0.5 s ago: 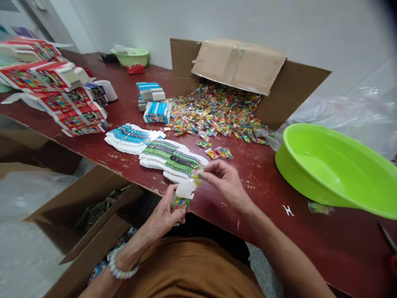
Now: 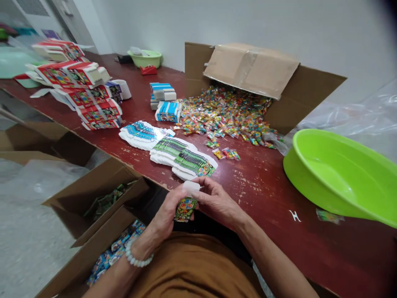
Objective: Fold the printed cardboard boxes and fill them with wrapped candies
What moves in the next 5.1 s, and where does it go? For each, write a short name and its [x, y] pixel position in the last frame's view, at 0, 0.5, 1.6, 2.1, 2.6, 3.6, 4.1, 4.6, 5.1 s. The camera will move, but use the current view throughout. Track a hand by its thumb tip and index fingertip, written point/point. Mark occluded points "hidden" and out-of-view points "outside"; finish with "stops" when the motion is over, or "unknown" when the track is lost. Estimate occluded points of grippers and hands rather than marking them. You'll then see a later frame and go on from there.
green printed candy box: [185, 206] [183, 213] [120, 180] hidden hidden hidden hidden hidden hidden
green printed candy box: [204, 171] [204, 171] [204, 171] [207, 172] [194, 201] [194, 191] [193, 201] [186, 201] [186, 201]
left hand: [190, 186]/[195, 191] [188, 186]/[197, 188] [117, 165]/[122, 161] [169, 174]/[164, 162] [198, 196]/[206, 207] [197, 189]/[189, 182] [195, 190]/[191, 183] [188, 180]/[197, 191] [188, 181]/[198, 185]
right hand: [195, 191]/[192, 183] [193, 199]/[191, 202] [203, 174]/[206, 162] [216, 164]/[220, 165] [200, 191]/[202, 183] [197, 190]/[200, 183] [198, 183]/[199, 185] [194, 186]/[196, 190] [194, 185]/[194, 186]

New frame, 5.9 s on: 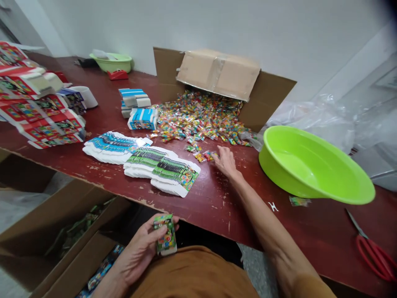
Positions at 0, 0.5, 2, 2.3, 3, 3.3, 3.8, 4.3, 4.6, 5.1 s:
green printed candy box: [165, 234] [143, 238] [158, 230] [153, 233] hidden hidden hidden hidden hidden hidden
green printed candy box: [187, 178] [187, 178] [187, 178] [187, 178] [187, 178] [185, 196] [172, 215] [176, 225] [171, 214] [173, 214]
colorful wrapped candy: [215, 156] [209, 163] hidden hidden hidden hidden hidden hidden hidden hidden
left hand: [171, 225]/[170, 219] [152, 234]/[154, 224] [152, 198]/[176, 195] [161, 204]/[173, 195] [103, 191]/[89, 178] [170, 198]/[169, 183] [183, 222]/[186, 226] [197, 237]/[189, 241] [190, 212]/[185, 214] [174, 209]/[165, 195]
right hand: [211, 156]/[212, 151] [209, 164]/[206, 164] [156, 217]/[160, 218] [157, 222]/[158, 222] [188, 179]/[198, 167] [194, 177]/[197, 177] [179, 212]/[180, 207] [185, 234]/[179, 214] [178, 205]/[179, 197] [177, 198]/[181, 189]

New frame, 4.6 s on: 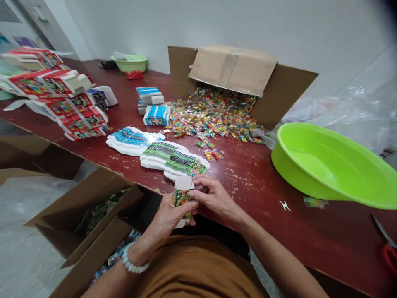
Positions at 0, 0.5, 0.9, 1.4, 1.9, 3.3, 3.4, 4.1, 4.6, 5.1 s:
green printed candy box: [182, 200] [184, 200] [181, 207] [175, 208] [176, 211] [169, 213] [172, 217] [170, 227] [172, 219] [170, 218]
colorful wrapped candy: [218, 154] [218, 154] [218, 154] [218, 154] [218, 154] [180, 189] [180, 191] hidden hidden hidden
left hand: [200, 200]/[194, 202] [185, 196]/[177, 183] [182, 192]/[178, 188] [177, 186]/[185, 187] [177, 189]/[188, 185] [174, 211]/[179, 196] [177, 214]/[181, 200] [169, 195]/[185, 202] [176, 199]/[178, 194] [163, 190]/[182, 187]
right hand: [188, 193]/[190, 186] [188, 187]/[191, 179] [185, 188]/[187, 183] [180, 190]/[183, 192] [180, 198]/[180, 201] [183, 186]/[179, 185] [184, 188]/[181, 186] [183, 211]/[173, 210] [175, 204]/[177, 197] [172, 203]/[173, 205]

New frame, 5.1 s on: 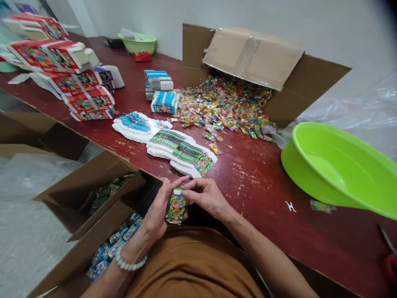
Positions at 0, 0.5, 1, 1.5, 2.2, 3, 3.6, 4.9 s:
green printed candy box: [176, 207] [168, 204] hidden hidden hidden hidden hidden hidden
green printed candy box: [203, 164] [203, 164] [203, 164] [193, 198] [189, 196] [191, 203] [186, 201] [154, 215]
yellow wrapped candy: [215, 148] [215, 148] [215, 148] [215, 148] [215, 148] [215, 148] [215, 148] [224, 149]
left hand: [170, 179]/[189, 178] [170, 181]/[172, 174] unknown
right hand: [179, 193]/[180, 195] [179, 195]/[179, 189] [205, 164]/[215, 158] [199, 183]/[202, 173] [194, 201]/[196, 181] [196, 183]/[199, 184] [191, 181]/[194, 184] [226, 153]/[225, 152]

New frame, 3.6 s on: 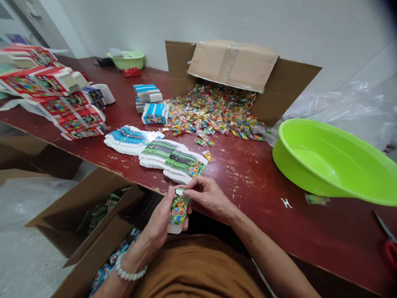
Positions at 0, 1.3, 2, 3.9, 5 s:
green printed candy box: [179, 211] [149, 229] [176, 208] hidden hidden
green printed candy box: [195, 169] [195, 169] [195, 169] [195, 169] [182, 221]
yellow wrapped candy: [208, 156] [216, 153] hidden hidden hidden
left hand: [176, 185]/[187, 191] [156, 230]/[154, 220] [183, 208]/[181, 196] [137, 179]/[127, 168] [196, 224]/[194, 217]
right hand: [182, 190]/[186, 192] [218, 157]/[217, 156] [187, 187]/[190, 180] [199, 168]/[208, 163] [189, 223]/[183, 199]

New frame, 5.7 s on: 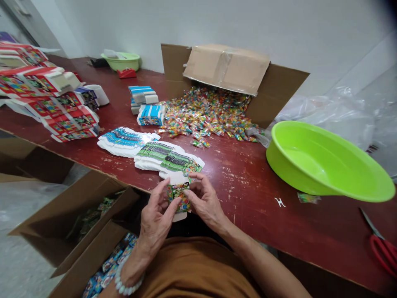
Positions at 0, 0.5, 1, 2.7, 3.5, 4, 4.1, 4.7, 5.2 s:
green printed candy box: [179, 198] [175, 211] [174, 211] [148, 220] [171, 207] [170, 211] [168, 212] [163, 215] [157, 214]
left hand: [182, 199]/[169, 180] [180, 194]/[176, 189] [172, 185]/[186, 185] [156, 219]/[158, 214] [165, 184]/[180, 181] [174, 192]/[177, 180] [172, 192]/[177, 182] [159, 184]/[184, 185] [160, 190]/[168, 180]
right hand: [184, 192]/[187, 177] [180, 193]/[181, 185] [176, 193]/[179, 194] [208, 154]/[203, 155] [185, 184]/[184, 178] [174, 199]/[175, 184] [175, 196]/[175, 196] [164, 199]/[167, 201] [168, 206]/[164, 196]

